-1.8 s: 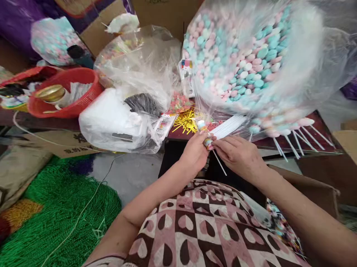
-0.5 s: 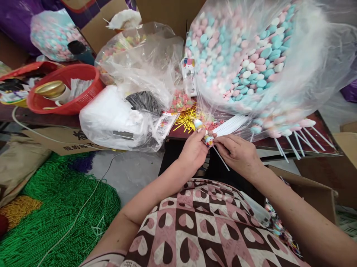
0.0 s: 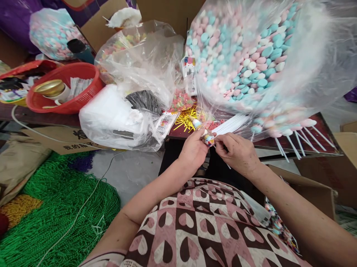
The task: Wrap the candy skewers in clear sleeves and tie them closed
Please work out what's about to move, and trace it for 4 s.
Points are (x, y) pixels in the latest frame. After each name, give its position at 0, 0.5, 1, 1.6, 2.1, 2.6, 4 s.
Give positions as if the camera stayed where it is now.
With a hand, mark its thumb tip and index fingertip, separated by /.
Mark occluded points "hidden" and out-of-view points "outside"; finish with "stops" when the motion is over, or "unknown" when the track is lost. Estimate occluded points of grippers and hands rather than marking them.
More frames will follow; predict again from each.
left hand: (206, 127)/(207, 128) (208, 119)/(209, 120) (208, 121)/(211, 124) (200, 120)/(204, 123) (201, 121)/(202, 124) (201, 124)/(202, 127) (216, 123)/(215, 124)
right hand: (217, 140)/(216, 142) (227, 140)/(222, 142) (221, 141)/(213, 138) (226, 142)/(223, 141) (213, 148)/(210, 144) (215, 147)/(210, 144) (217, 146)/(213, 150)

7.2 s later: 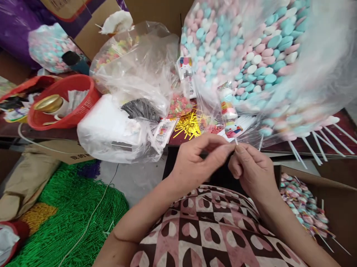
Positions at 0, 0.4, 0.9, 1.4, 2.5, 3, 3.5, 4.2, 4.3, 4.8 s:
candy skewer in printed clear sleeve: (229, 111) (220, 117) (217, 118) (215, 120) (208, 121) (203, 124) (204, 124) (200, 136) stops
left hand: (228, 148)/(228, 151) (223, 143)/(222, 141) (215, 140)/(217, 139) (211, 139)/(214, 140) (212, 140)/(212, 141) (210, 138)/(207, 142) (217, 149)/(217, 151) (204, 132)/(202, 130) (207, 133)/(207, 133) (204, 129)/(203, 130)
right hand: (237, 147)/(228, 149) (229, 148)/(220, 149) (225, 150)/(216, 147) (222, 150)/(215, 144) (218, 150)/(208, 142) (220, 148)/(210, 145) (215, 150)/(210, 139) (217, 154)/(214, 145) (218, 152)/(218, 143) (221, 152)/(218, 152)

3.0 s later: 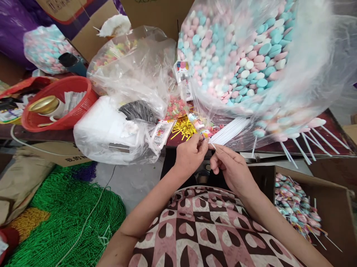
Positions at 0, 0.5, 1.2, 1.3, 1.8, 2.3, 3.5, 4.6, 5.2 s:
candy skewer in printed clear sleeve: (199, 126) (200, 126) (196, 137) (199, 138) (196, 137) (205, 124) (201, 128) (224, 140) (217, 137)
left hand: (206, 139)/(204, 144) (213, 150)/(212, 152) (199, 133)/(198, 132) (203, 135)/(202, 134) (200, 131)/(199, 132) (212, 142)/(209, 152) (213, 136)/(217, 140) (222, 156)/(219, 163) (209, 152)/(210, 166)
right hand: (215, 149)/(206, 146) (211, 151)/(206, 140) (213, 155)/(210, 146) (213, 152)/(213, 144) (217, 153)/(213, 153) (218, 153)/(210, 158) (209, 156)/(208, 166) (216, 146)/(216, 138) (213, 138)/(210, 134)

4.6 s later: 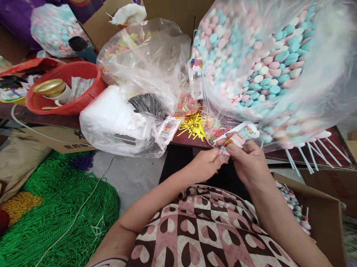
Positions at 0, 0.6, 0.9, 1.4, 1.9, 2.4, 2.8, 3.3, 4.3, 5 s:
candy skewer in printed clear sleeve: (235, 140) (230, 137) (233, 136) (227, 137) (211, 144) (205, 146) (205, 144) (210, 152) (199, 145) (196, 143)
left hand: (231, 156)/(227, 163) (221, 151)/(219, 165) (224, 150)/(223, 160) (231, 154)/(224, 151) (213, 131)/(211, 131) (206, 126)/(203, 128) (202, 119)/(207, 118) (214, 126)/(219, 122) (193, 115)/(196, 117) (187, 112)/(190, 112)
right hand: (228, 145)/(228, 137) (227, 137)/(222, 133) (229, 134)/(231, 132) (224, 136)/(227, 129) (218, 143)/(214, 136) (214, 154)/(210, 155) (211, 156)/(212, 161) (212, 161)/(213, 166) (215, 162)/(211, 158) (221, 161)/(219, 162)

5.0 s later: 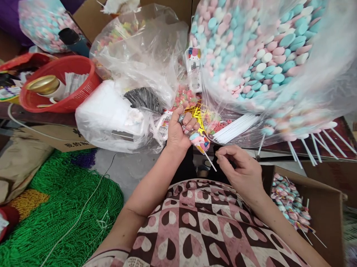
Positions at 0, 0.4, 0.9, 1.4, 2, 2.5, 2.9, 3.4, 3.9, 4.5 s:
candy skewer in printed clear sleeve: (195, 137) (200, 142) (199, 142) (202, 143) (202, 141) (204, 145) (202, 142) (201, 144) (203, 146) (204, 144)
left hand: (184, 106)/(188, 105) (192, 107)/(199, 107) (192, 110)/(197, 109) (195, 110)/(197, 110) (190, 108)/(194, 110) (198, 111)/(202, 114) (186, 110)/(192, 111) (185, 110)/(191, 110) (190, 111)/(196, 111) (191, 113)/(194, 114)
right hand: (220, 155)/(218, 156) (210, 151)/(212, 155) (214, 151)/(213, 157) (212, 151)/(217, 155) (217, 149)/(218, 144) (217, 152)/(215, 141) (221, 154)/(224, 149) (212, 156)/(212, 147) (212, 156)/(212, 146) (216, 154)/(212, 146)

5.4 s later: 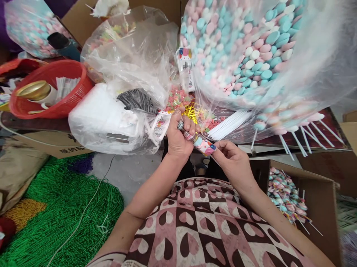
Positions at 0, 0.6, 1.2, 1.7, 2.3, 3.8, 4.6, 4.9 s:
candy skewer in printed clear sleeve: (197, 140) (193, 136) (201, 120) (200, 121) (200, 117) (196, 116) (160, 111) (165, 103)
gold twist tie: hidden hidden hidden hidden hidden hidden (189, 109) (193, 101)
left hand: (179, 110)/(184, 110) (174, 105)/(180, 106) (218, 136)/(219, 142) (208, 127)/(213, 126) (218, 132)/(220, 133) (189, 129)/(192, 139) (164, 119)/(170, 127) (169, 113)/(176, 122)
right hand: (211, 148)/(212, 149) (207, 156)/(203, 159) (220, 148)/(212, 150) (219, 145)/(211, 146) (212, 146)/(209, 156) (199, 122)/(197, 124) (191, 109)/(192, 114) (195, 94)/(198, 100)

